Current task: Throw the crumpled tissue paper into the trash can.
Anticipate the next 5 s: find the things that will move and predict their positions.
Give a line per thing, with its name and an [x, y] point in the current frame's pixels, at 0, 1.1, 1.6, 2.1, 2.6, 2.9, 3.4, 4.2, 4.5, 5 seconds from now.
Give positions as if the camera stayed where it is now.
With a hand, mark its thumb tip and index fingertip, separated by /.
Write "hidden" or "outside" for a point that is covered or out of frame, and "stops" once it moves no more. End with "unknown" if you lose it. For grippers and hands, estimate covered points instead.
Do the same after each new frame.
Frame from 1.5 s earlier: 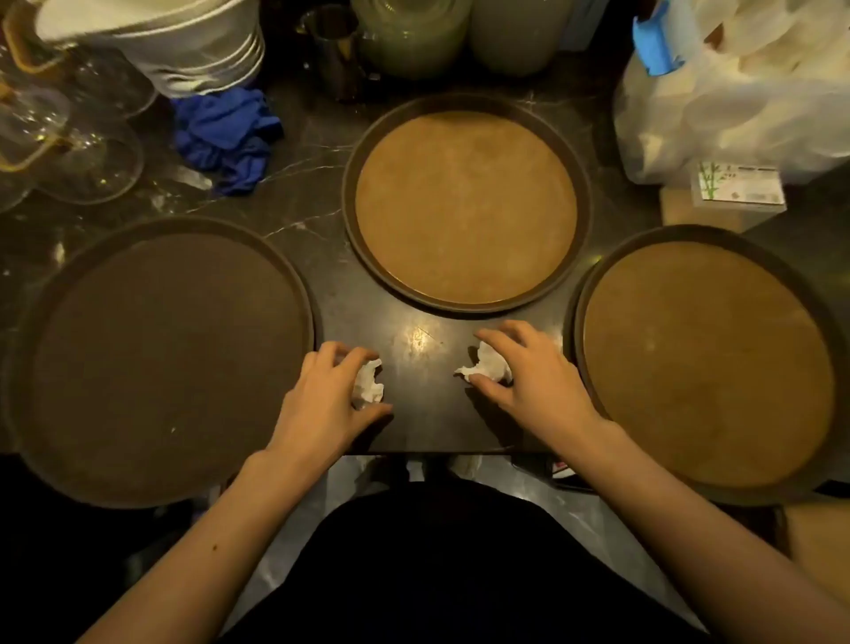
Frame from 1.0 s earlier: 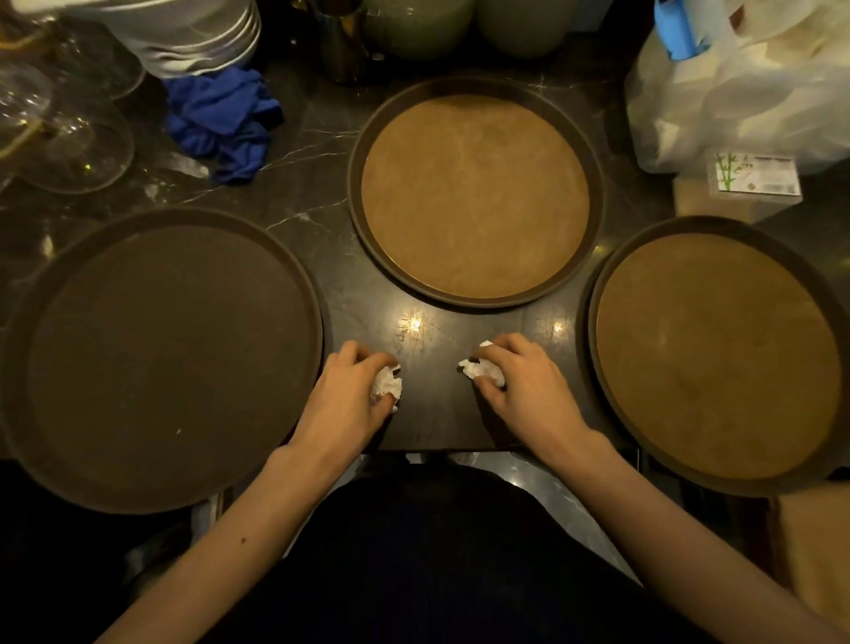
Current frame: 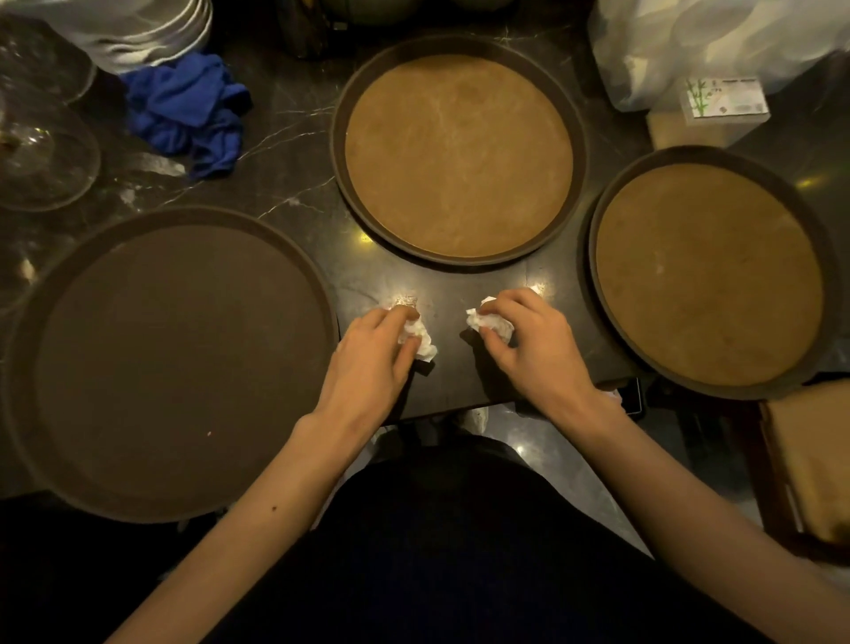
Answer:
crumpled white tissue: [418, 337] outside outside outside outside outside [758, 497] [627, 417] [615, 403] [622, 405]
crumpled white tissue: [490, 320] outside outside outside outside outside [787, 486] [639, 412] [633, 398] [637, 408]
left hand: [417, 336]/[417, 314] [783, 563]/[777, 530] outside outside outside outside [718, 476]/[708, 464] [605, 404]/[599, 407] [597, 394]/[584, 394] [600, 396]/[584, 390]
right hand: [485, 329]/[482, 313] outside outside outside outside outside [767, 483]/[766, 470] [632, 413]/[629, 401] [626, 400]/[622, 390] [634, 408]/[631, 393]

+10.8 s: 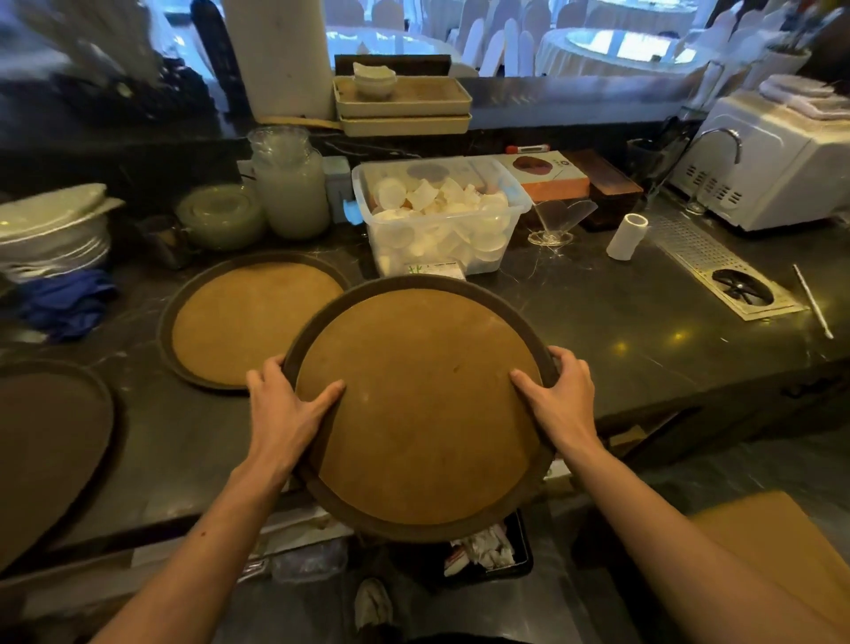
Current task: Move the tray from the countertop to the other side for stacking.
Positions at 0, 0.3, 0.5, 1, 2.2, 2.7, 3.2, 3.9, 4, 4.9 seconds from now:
round brown serving tray: [421, 408] [353, 487] [248, 574] outside outside outside outside outside outside outside
left hand: [341, 387]/[284, 360] [244, 491]/[153, 475] [96, 612]/outside outside outside outside outside outside outside outside
right hand: [510, 369]/[544, 346] [449, 405]/[475, 368] [361, 449]/[388, 400] outside/[69, 547] [18, 467]/[72, 418] [30, 433]/[83, 393] [46, 424]/[100, 390] [64, 421]/[112, 389] [65, 421]/[114, 389] [61, 438]/[92, 400]

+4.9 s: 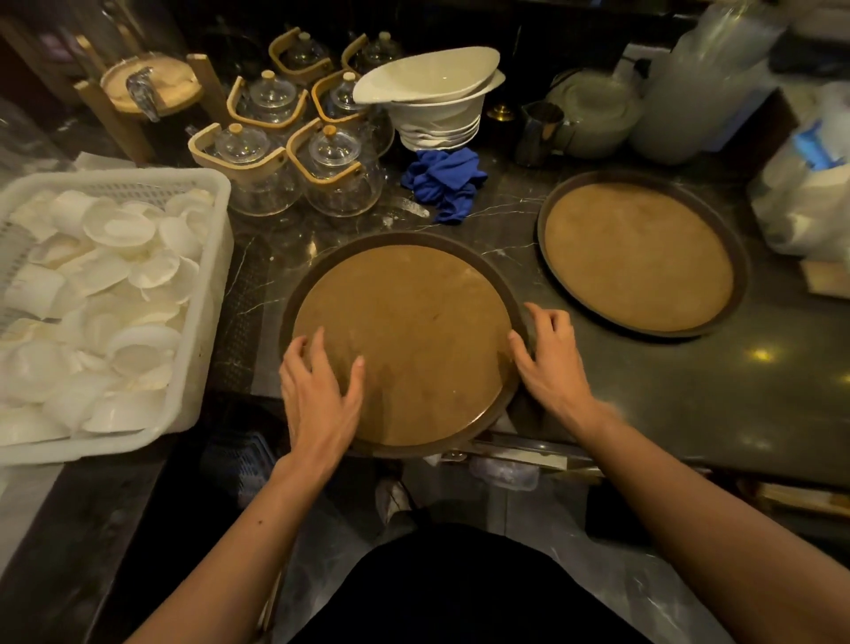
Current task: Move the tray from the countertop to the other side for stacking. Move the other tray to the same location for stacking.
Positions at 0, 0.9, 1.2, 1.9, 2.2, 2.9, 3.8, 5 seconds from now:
round tan serving tray: [639, 255] [639, 255] [639, 255] [639, 255] [640, 256] [639, 267] [596, 302] [407, 365]
left hand: [360, 359]/[318, 331] [691, 369]/[658, 322] [662, 295]/[636, 258] [610, 253]/[575, 223] [588, 245]/[549, 215] [581, 237]/[537, 217] [519, 284]/[460, 256] [316, 375]/[257, 369]
right hand: [512, 333]/[529, 302] [776, 389]/[797, 353] [746, 317]/[772, 286] [734, 258]/[756, 236] [723, 258]/[751, 242] [730, 252]/[756, 246] [701, 277]/[734, 253] [483, 317]/[511, 284]

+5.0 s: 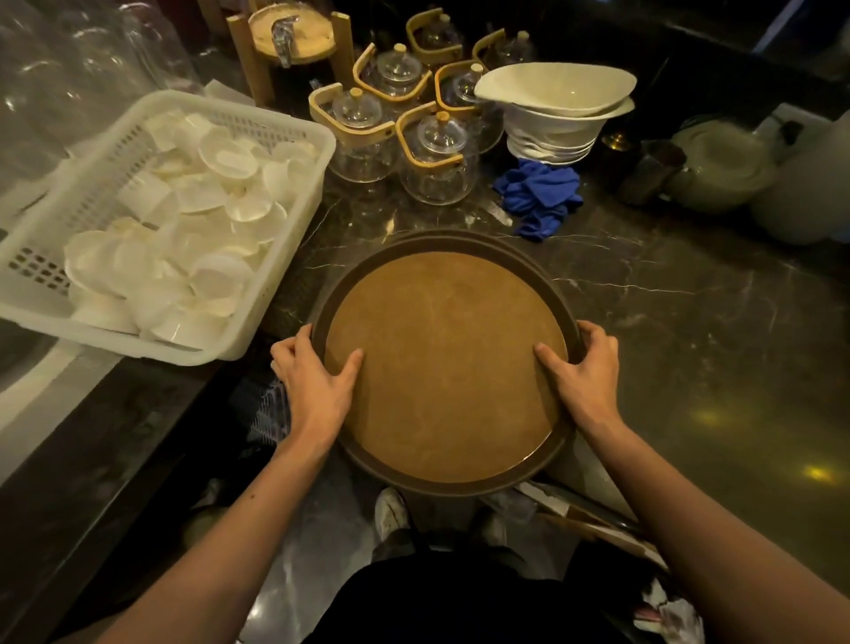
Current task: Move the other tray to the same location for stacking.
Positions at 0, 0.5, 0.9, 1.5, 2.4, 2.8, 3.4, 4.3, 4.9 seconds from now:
round tan serving tray: [446, 365] [448, 352] [451, 346] [452, 346] [456, 354] [389, 480] hidden hidden hidden
left hand: [360, 348]/[309, 324] [371, 334]/[318, 311] [377, 332]/[327, 310] [377, 328]/[326, 303] [361, 346]/[304, 329] [252, 635]/outside unknown
right hand: [537, 343]/[576, 319] [537, 330]/[574, 308] [536, 324]/[573, 303] [555, 328]/[578, 305] [579, 331]/[614, 288] [515, 360]/[517, 292] outside unknown

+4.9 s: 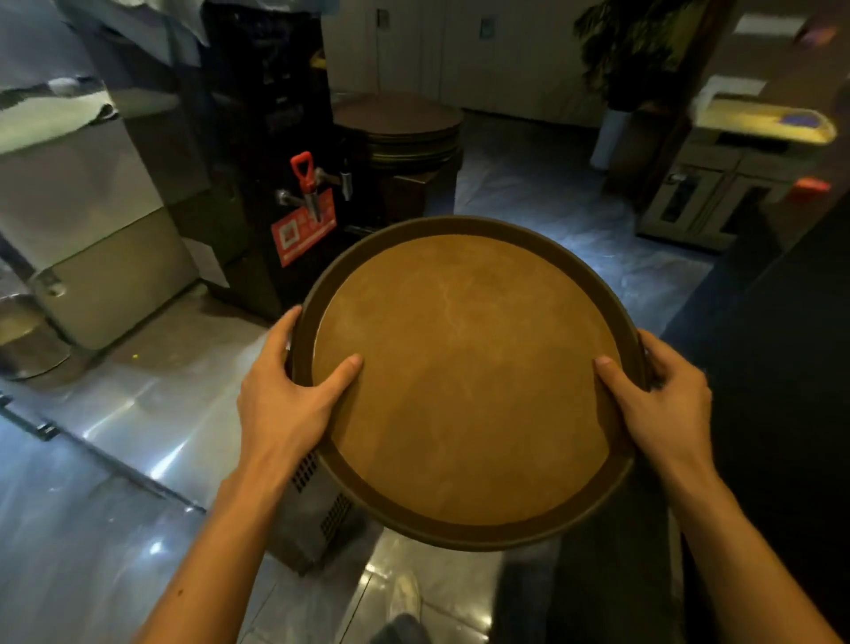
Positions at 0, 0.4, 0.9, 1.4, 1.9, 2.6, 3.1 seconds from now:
round tan serving tray: [467, 380] [473, 226] [482, 140] [437, 122] [408, 114] stops
left hand: [363, 342]/[301, 284] [402, 203]/[359, 167] [426, 129]/[385, 106] [390, 109]/[355, 104] [368, 100]/[359, 122] [370, 96]/[346, 114] [361, 112]/[347, 126]
right hand: [598, 343]/[619, 308] [571, 205]/[596, 174] [538, 113]/[547, 101] [476, 93]/[480, 87] [435, 90]/[440, 94] stops

